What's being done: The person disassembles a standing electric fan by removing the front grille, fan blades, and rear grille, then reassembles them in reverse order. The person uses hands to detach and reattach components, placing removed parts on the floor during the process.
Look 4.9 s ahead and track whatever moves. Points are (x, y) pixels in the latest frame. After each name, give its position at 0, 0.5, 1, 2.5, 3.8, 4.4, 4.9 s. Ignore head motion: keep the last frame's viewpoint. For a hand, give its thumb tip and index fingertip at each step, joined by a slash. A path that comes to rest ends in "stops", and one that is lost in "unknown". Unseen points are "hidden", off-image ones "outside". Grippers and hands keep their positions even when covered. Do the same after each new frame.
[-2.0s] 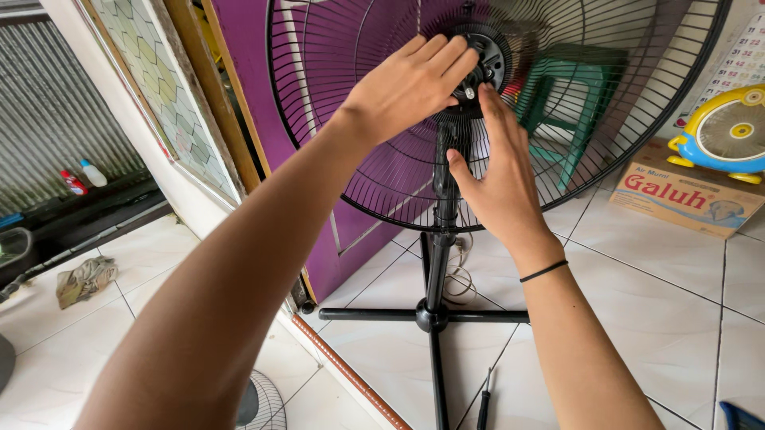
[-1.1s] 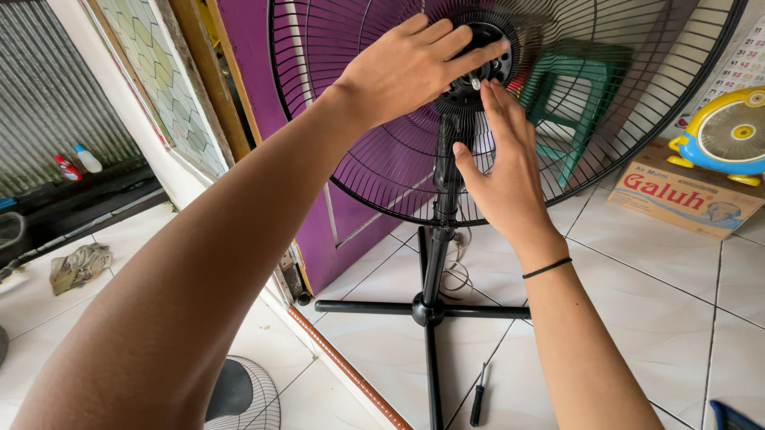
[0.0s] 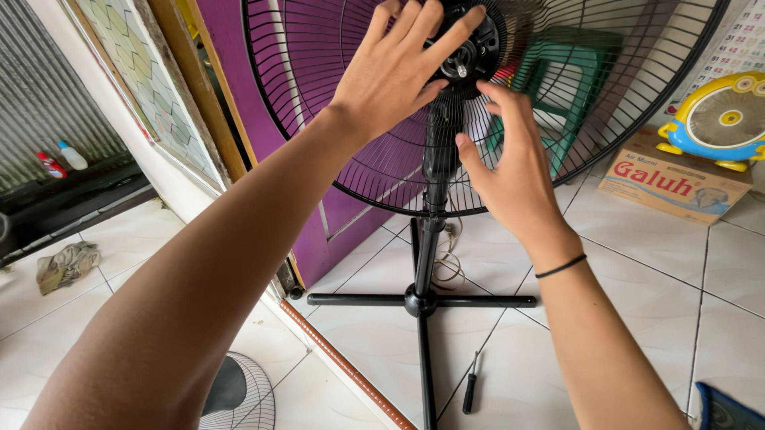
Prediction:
black plastic grille lock nut: (460, 54) (447, 49) (457, 58) (447, 40) (435, 41) (441, 42) (452, 39)
left hand: (438, 79)/(471, 8) (431, 76)/(449, 14) (434, 116)/(438, 42) (430, 138)/(390, 59) (441, 138)/(391, 63) (447, 136)/(400, 65) (452, 133)/(400, 68)
right hand: (457, 141)/(480, 88) (429, 328)/(434, 326) (434, 365)/(445, 366) (434, 74)/outside (448, 73)/(440, 6) (458, 59)/(445, 20) (435, 70)/(478, 13)

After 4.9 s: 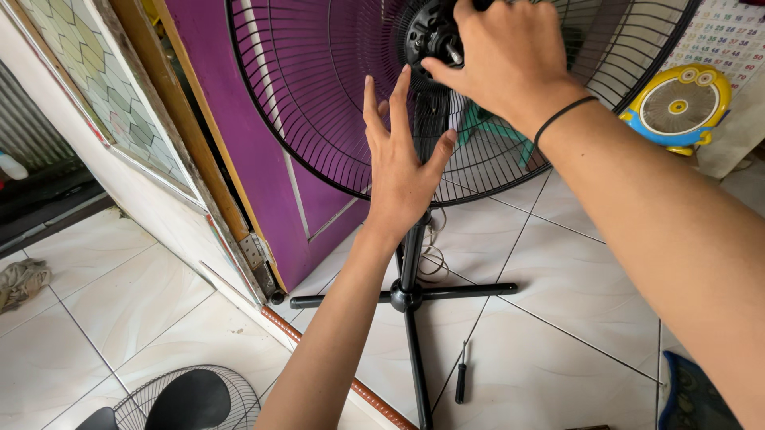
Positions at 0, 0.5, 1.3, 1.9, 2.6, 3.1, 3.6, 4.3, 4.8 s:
black plastic grille lock nut: (447, 42) (461, 49) (458, 45) (450, 52) (450, 49) (450, 44) (449, 48) (453, 45) (443, 47)
left hand: (455, 133)/(404, 70) (431, 92)/(457, 7) (419, 64)/(466, 16) (428, 74)/(453, 24) (428, 75)/(456, 25) (435, 76)/(457, 10) (434, 77)/(450, 14) (438, 74)/outside (437, 72)/(452, 11)
right hand: (431, 71)/(471, 16) (453, 121)/(498, 42) (441, 133)/(481, 53) (438, 133)/(476, 54) (434, 136)/(475, 54) (433, 135)/(475, 53) (435, 140)/(474, 56) (436, 142)/(475, 56) (439, 148)/(469, 62)

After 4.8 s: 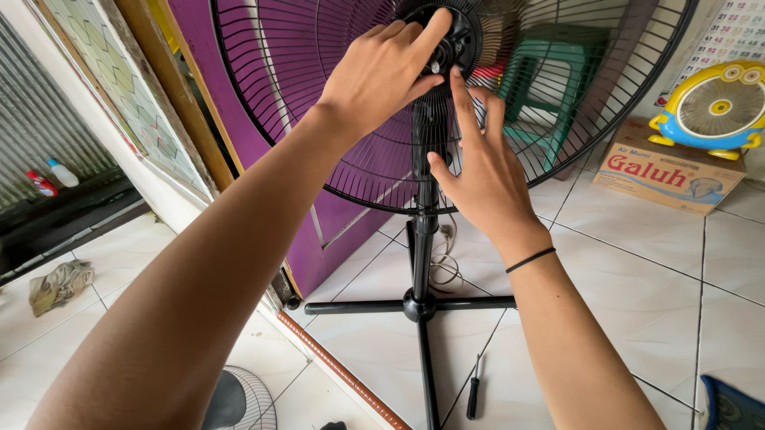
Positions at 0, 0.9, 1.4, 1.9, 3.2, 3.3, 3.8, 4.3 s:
left hand: (433, 79)/(443, 15) (424, 84)/(456, 26) (424, 82)/(454, 24) (422, 82)/(456, 26) (437, 81)/(437, 15) (431, 82)/(441, 15) (432, 86)/(446, 17) (434, 84)/(441, 30)

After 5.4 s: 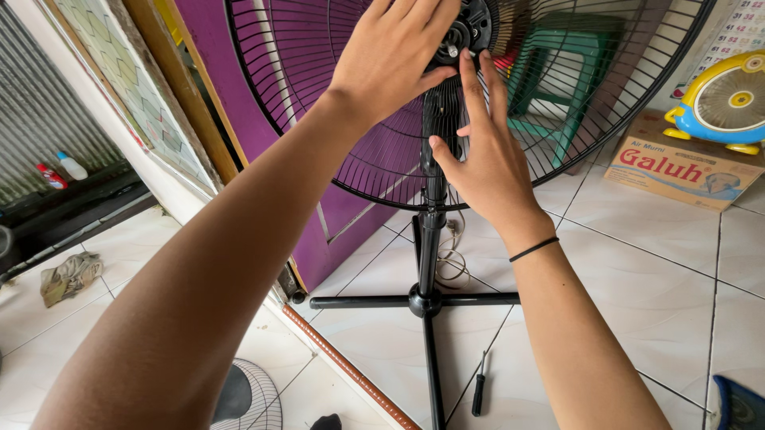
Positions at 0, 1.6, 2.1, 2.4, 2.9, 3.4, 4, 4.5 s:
black plastic grille lock nut: (452, 36) (449, 38) (449, 37) (449, 37) (450, 36) (457, 40) (460, 57) (462, 49)
left hand: (446, 69)/outside (427, 70)/(454, 11) unknown
right hand: (433, 143)/(469, 52) (428, 144)/(467, 51) (428, 147)/(469, 53) (429, 147)/(470, 52) (431, 136)/(473, 48) (438, 66)/outside (453, 73)/(473, 10) (459, 69)/(483, 12)

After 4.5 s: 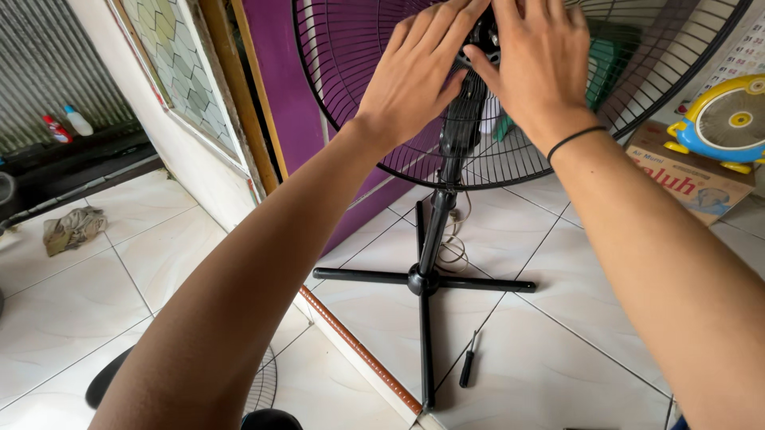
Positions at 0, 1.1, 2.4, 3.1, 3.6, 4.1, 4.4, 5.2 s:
left hand: (459, 74)/outside (470, 61)/(498, 6) (453, 101)/(451, 22) (452, 112)/(454, 34) (449, 115)/(457, 37) stops
right hand: (479, 52)/(507, 1) (421, 378)/(437, 355) (466, 62)/(489, 7) unknown

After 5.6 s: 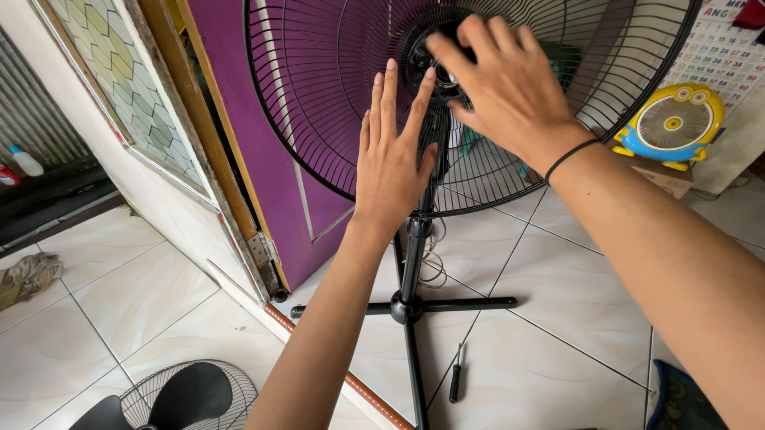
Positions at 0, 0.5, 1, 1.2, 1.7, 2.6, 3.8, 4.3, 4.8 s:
black plastic grille lock nut: (445, 64) (443, 56) (443, 60) (444, 60) (448, 60) (447, 68) (462, 66) stops
black wire rear fan grille: (461, 50) (461, 50) (461, 50) (461, 50) (461, 50) (461, 50) (485, 53) (479, 54) (479, 58)
left hand: (430, 144)/(427, 71) (436, 146)/(423, 69) (436, 151)/(425, 71) (436, 152)/(424, 73) (435, 151)/(427, 74) (438, 141)/(419, 65) (445, 98)/(478, 49) (446, 97)/(471, 38) (446, 98)/(468, 41)
right hand: (457, 93)/(445, 43) (456, 79)/(436, 53) (439, 93)/(442, 45) (461, 78)/(436, 55) (442, 83)/(460, 50) (459, 92)/(448, 46) (447, 147)/(477, 78) (446, 140)/(479, 69) (455, 117)/(476, 65)

